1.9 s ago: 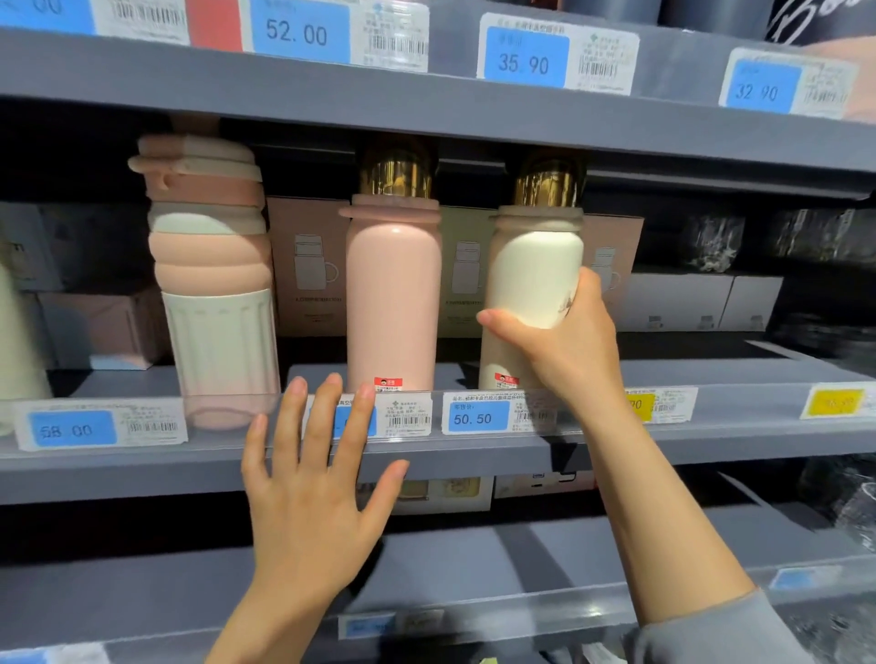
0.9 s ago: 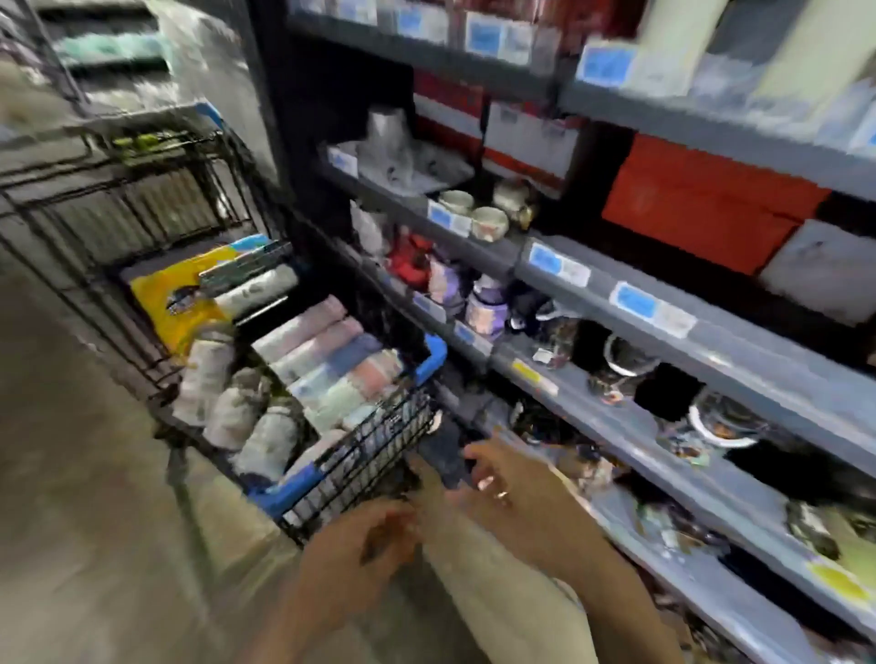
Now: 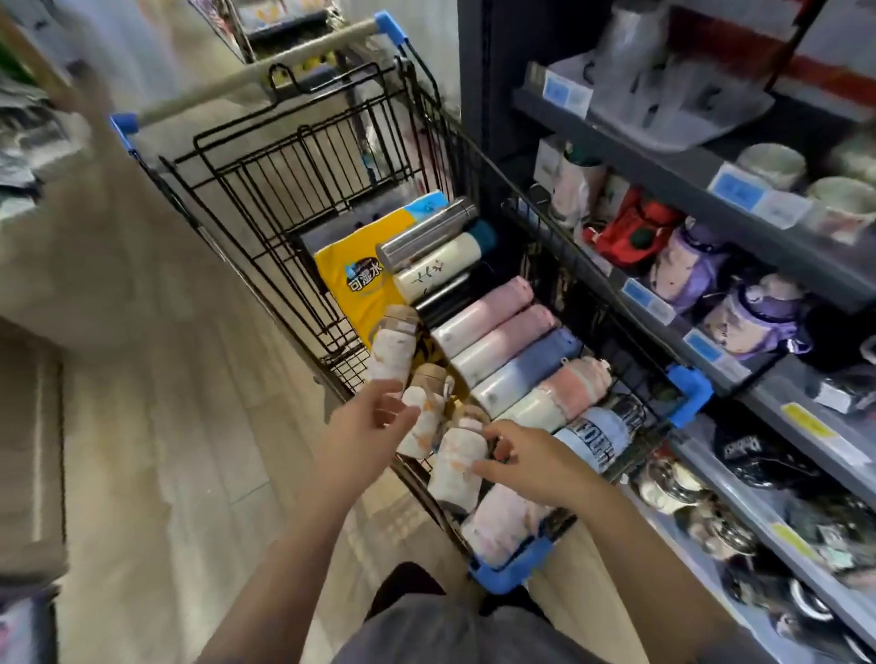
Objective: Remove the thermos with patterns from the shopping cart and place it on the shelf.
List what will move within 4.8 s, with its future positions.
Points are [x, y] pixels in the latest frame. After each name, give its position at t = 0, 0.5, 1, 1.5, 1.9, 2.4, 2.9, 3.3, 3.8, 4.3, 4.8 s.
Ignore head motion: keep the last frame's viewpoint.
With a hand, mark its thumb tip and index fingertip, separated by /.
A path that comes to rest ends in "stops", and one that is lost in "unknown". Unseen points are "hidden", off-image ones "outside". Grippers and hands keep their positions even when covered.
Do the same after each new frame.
tall leaf-patterned thermos with brown lid: [391, 350] [392, 355] [378, 303] [357, 299] [357, 297] [492, 415] outside hidden hidden hidden hidden
short leaf-patterned thermos with brown lid: [423, 409] [423, 409] [419, 410] [418, 411] [429, 377] [595, 539] hidden hidden hidden hidden hidden
left hand: [415, 408]/[406, 387] [416, 362]/[377, 330] [398, 322]/[362, 264] [374, 330]/[340, 264] [373, 326]/[342, 255] [520, 474]/[499, 366] unknown
right hand: [468, 462]/[478, 431] [480, 432]/[489, 436] [402, 399]/[443, 398] [382, 396]/[449, 392] [395, 354]/[453, 359] [568, 559]/[635, 517] unknown

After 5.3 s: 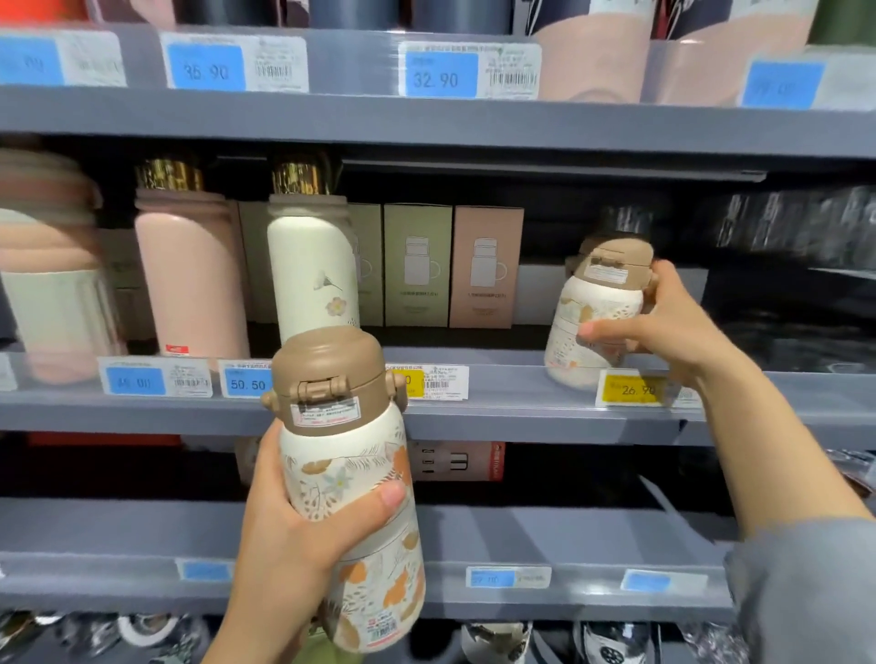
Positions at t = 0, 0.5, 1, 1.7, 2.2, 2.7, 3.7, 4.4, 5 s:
tall leaf-patterned thermos with brown lid: [349, 486] [361, 450] [411, 380] [439, 272] [437, 264] [442, 271] [420, 287] hidden hidden
short leaf-patterned thermos with brown lid: [598, 312] [580, 310] [579, 311] [579, 311] [579, 311] [579, 311] [579, 311] hidden hidden
left hand: [398, 520]/[349, 412] [411, 476]/[377, 381] [435, 340]/[444, 284] [294, 388]/[259, 346] [308, 392]/[260, 350] [308, 392]/[259, 349] [296, 435]/[256, 368] unknown
right hand: [579, 336]/[616, 273] [573, 331]/[630, 253] [374, 469]/[480, 289] [430, 251]/[465, 260] [396, 305]/[492, 240] [405, 316]/[479, 264] [304, 468]/[322, 404] unknown

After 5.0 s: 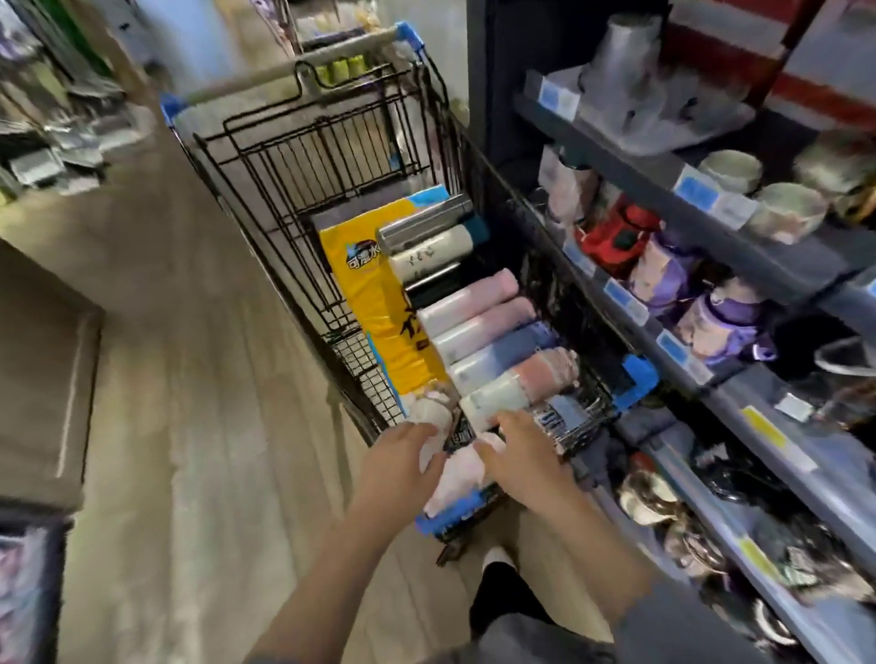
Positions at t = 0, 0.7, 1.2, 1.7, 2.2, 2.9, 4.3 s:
short leaf-patterned thermos with brown lid: [430, 415] [426, 434] [374, 334] [384, 332] [392, 341] [533, 468] hidden
short pink and white patterned thermos: [463, 472] [463, 472] [463, 472] [459, 474] [463, 466] outside hidden
left hand: [445, 446]/[437, 429] [447, 440]/[419, 395] [388, 350]/[395, 302] [380, 373]/[385, 293] [381, 380]/[397, 299] [541, 558]/[534, 414] unknown
right hand: [476, 438]/[489, 423] [489, 437]/[511, 437] [498, 437]/[512, 435] [441, 448]/[516, 465] [446, 446]/[513, 455] [633, 625]/outside unknown

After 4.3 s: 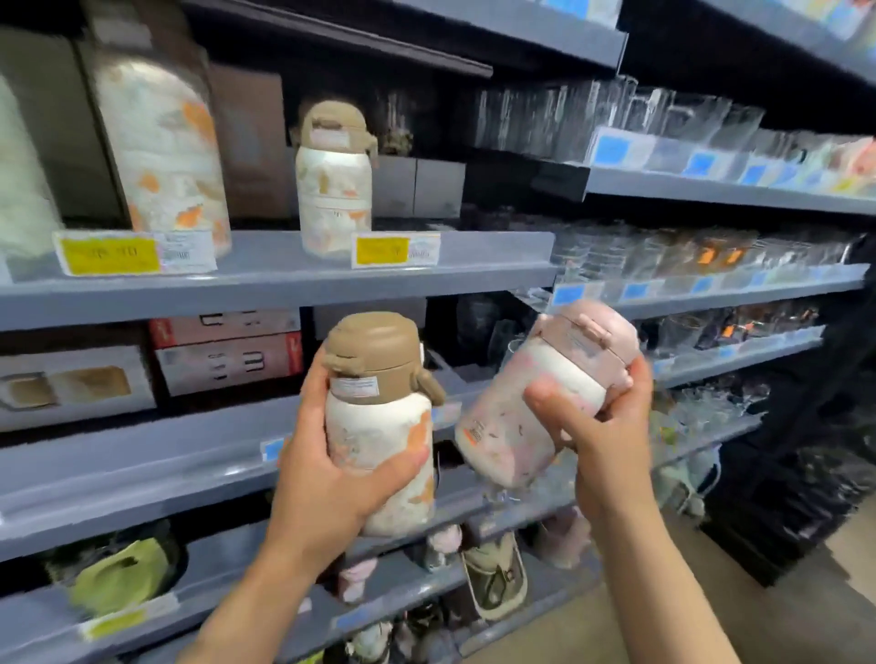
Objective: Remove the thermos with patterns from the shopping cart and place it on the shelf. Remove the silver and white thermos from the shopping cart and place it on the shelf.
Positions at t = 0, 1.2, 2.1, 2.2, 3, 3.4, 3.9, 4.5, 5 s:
short leaf-patterned thermos with brown lid: [379, 422] [451, 218] [566, 108] [577, 119] [429, 186] [430, 185] [430, 185] hidden hidden
short pink and white patterned thermos: [547, 394] [505, 196] hidden hidden [518, 184] [518, 184] [518, 184] hidden hidden
left hand: [424, 462]/[358, 353] [507, 246]/[409, 166] [547, 163]/[560, 47] [549, 152]/[578, 41] [340, 246]/[306, 222] [338, 249]/[306, 221] [309, 444]/[288, 427] outside unknown
right hand: [531, 398]/[594, 330] [490, 199]/[526, 134] [531, 195]/[536, 113] [522, 166]/[525, 116] [411, 185]/[441, 151] [438, 192]/[478, 141] [347, 434]/[341, 415] outside unknown

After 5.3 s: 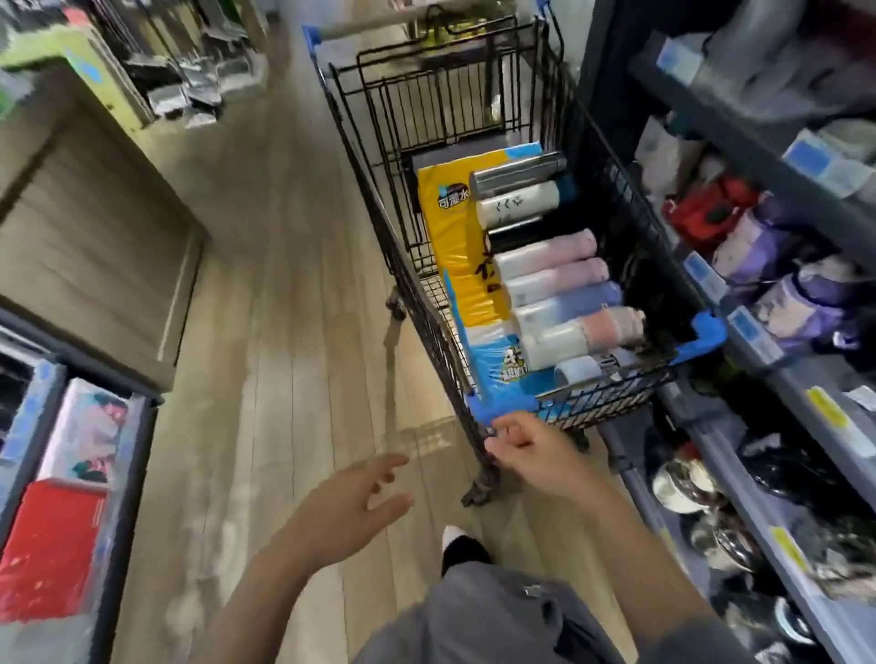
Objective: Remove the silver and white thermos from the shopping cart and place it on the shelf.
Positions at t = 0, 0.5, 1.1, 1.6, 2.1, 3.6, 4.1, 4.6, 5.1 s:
silver steel thermos: [517, 174] [517, 174] [523, 170] [510, 170] [436, 151] [485, 122] [638, 384] [839, 379] outside
white floral thermos with teal lid: [524, 203] [524, 203] [524, 203] [524, 203] [522, 200] [561, 233] [822, 654] outside outside
left hand: [412, 487]/[412, 446] [494, 284]/[503, 281] [532, 161]/[531, 139] [519, 161]/[522, 144] [436, 125]/[450, 134] [471, 89]/[491, 138] [659, 362]/[677, 378] [851, 349]/[857, 398] outside
right hand: [481, 441]/[488, 431] [523, 313]/[528, 310] [503, 231]/[507, 231] [498, 217]/[502, 220] [516, 180]/[538, 206] [542, 206]/[584, 232] [822, 584]/[855, 621] outside outside

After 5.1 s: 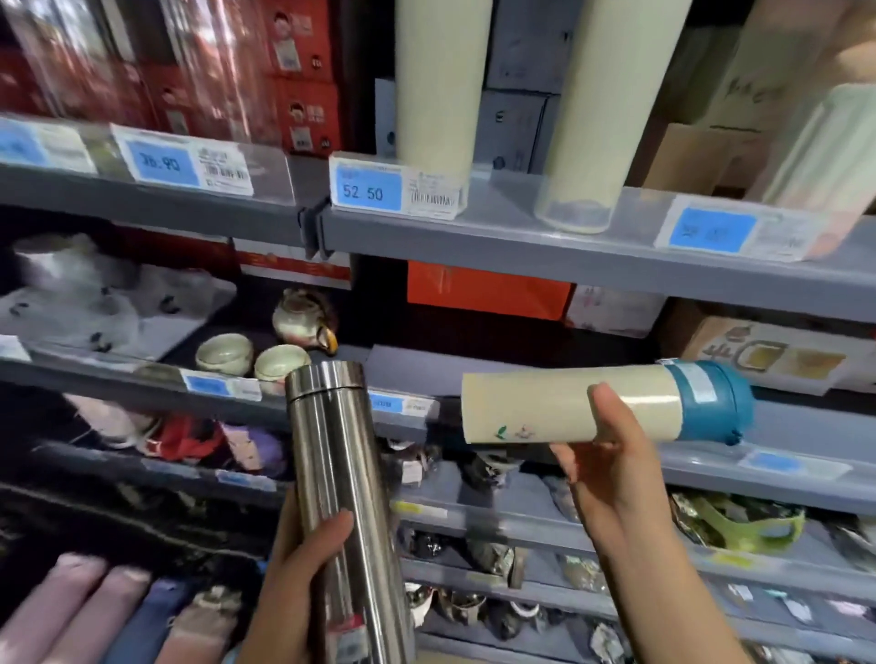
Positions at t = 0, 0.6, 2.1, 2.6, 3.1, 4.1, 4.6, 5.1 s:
silver steel thermos: [348, 518] [358, 496] [374, 523] [429, 485] [412, 353] [428, 317] [407, 313] [411, 313]
white floral thermos with teal lid: [602, 404] [588, 360] [527, 343] stops
left hand: [363, 579]/[363, 485] [382, 493]/[352, 444] [384, 511]/[339, 446] [385, 476]/[397, 422] [320, 615]/[303, 568] [328, 601]/[288, 554] [331, 603]/[291, 560] [326, 576]/[282, 534]
right hand: [590, 399]/[585, 377] [556, 338]/[597, 341] [525, 375]/[586, 336] [388, 496]/[415, 426] [380, 336]/[410, 338] [392, 307]/[438, 312] [372, 327]/[429, 323] [369, 339]/[427, 330]

